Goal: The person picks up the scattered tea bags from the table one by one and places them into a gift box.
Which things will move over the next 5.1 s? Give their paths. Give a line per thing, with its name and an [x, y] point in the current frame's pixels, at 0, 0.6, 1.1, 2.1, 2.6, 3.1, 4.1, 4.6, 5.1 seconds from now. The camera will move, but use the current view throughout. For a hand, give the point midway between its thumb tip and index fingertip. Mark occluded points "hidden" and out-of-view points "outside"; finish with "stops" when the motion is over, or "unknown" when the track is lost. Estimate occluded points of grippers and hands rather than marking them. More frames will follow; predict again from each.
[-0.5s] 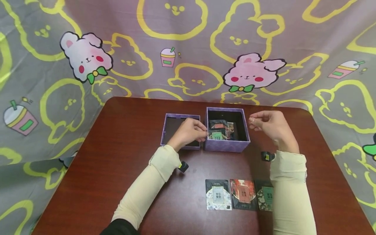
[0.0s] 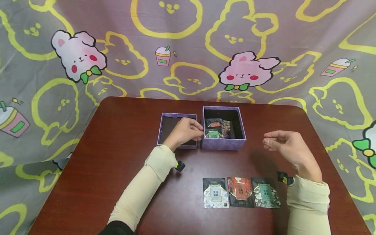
teal and black floral tea bag: [266, 193] [266, 193] [266, 193] [266, 193] [267, 191] [266, 187] [262, 159] [247, 141] [233, 125]
right hand: [265, 139] [272, 154] [276, 168] [272, 182] [272, 183] [276, 179] [271, 149] [256, 134] [240, 117]

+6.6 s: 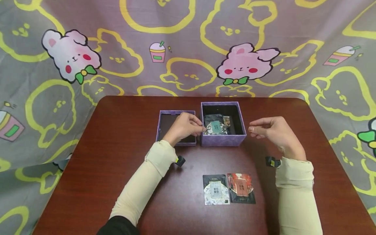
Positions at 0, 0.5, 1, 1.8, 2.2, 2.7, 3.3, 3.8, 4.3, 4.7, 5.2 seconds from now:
red and black tea bag: [241, 188] [241, 188] [241, 188] [241, 188] [241, 188] [242, 187] [241, 180] [246, 169] [242, 152] [237, 140] [229, 125]
right hand: [250, 128] [251, 146] [250, 161] [249, 175] [249, 177] [253, 179] [252, 171] [256, 159] [251, 142] [246, 129] [236, 115]

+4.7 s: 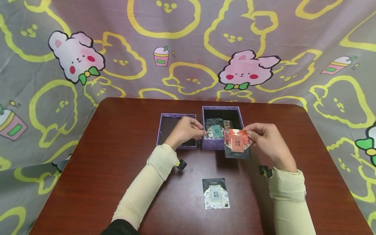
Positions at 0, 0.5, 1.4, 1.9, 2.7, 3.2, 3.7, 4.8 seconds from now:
red and black tea bag: [237, 144] [230, 128] [224, 118] [212, 131] stops
right hand: [246, 133] [237, 119] [233, 108] [232, 111] [236, 125] [235, 145] [229, 166] [225, 181]

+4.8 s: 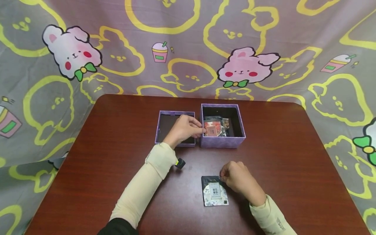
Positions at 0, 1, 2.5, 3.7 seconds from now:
white and black floral tea bag: [215, 191] [218, 187] [228, 144] [222, 119]
right hand: [224, 179] [224, 173] [237, 131] [230, 109]

